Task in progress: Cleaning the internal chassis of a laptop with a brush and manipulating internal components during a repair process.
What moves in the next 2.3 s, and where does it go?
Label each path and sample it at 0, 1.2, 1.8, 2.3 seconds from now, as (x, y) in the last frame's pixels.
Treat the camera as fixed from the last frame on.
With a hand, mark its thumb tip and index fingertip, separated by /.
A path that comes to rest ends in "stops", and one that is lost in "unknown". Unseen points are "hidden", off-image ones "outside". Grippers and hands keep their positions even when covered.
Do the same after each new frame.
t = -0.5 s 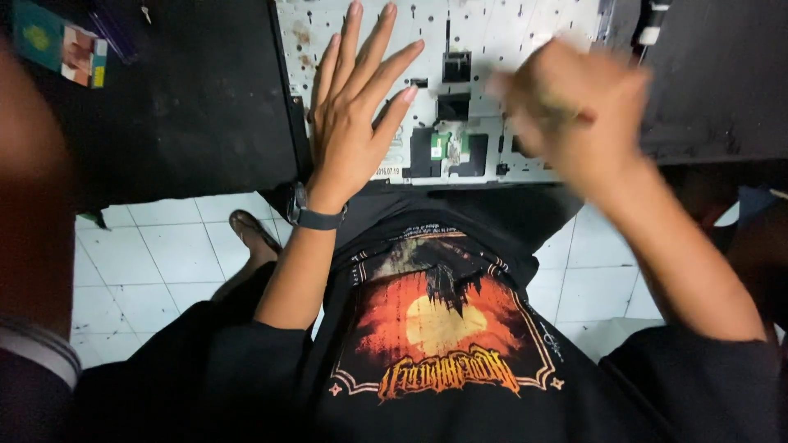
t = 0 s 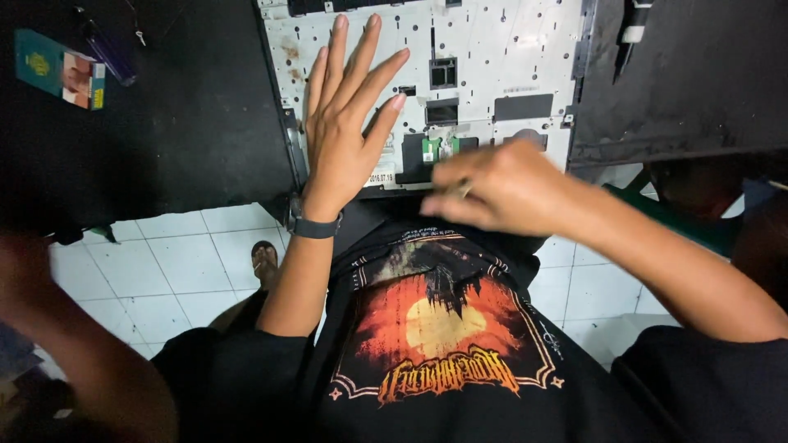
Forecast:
small cleaning brush: (463, 190) (534, 99) (436, 202) (441, 136)
left hand: (401, 94)/(408, 50) (403, 93)/(409, 48) (399, 97)/(396, 42) (384, 91)/(389, 39)
right hand: (440, 188)/(445, 181) (506, 59)/(514, 76) (427, 202)/(436, 202) (461, 128)/(457, 145)

